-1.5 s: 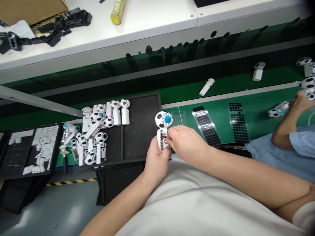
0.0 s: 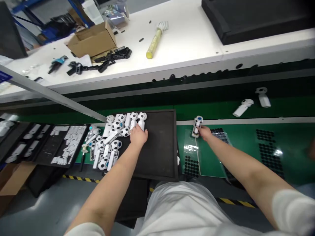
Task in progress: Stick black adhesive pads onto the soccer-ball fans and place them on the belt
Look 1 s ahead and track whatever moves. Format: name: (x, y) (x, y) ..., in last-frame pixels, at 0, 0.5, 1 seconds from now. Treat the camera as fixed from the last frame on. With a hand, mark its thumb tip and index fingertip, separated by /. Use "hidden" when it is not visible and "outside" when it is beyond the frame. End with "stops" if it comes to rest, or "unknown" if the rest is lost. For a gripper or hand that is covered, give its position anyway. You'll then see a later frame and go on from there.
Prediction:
white soccer-ball fan: (142, 122) (152, 124) (150, 133)
left hand: (146, 130)/(138, 123) (153, 129)/(150, 128) (155, 136)/(152, 136)

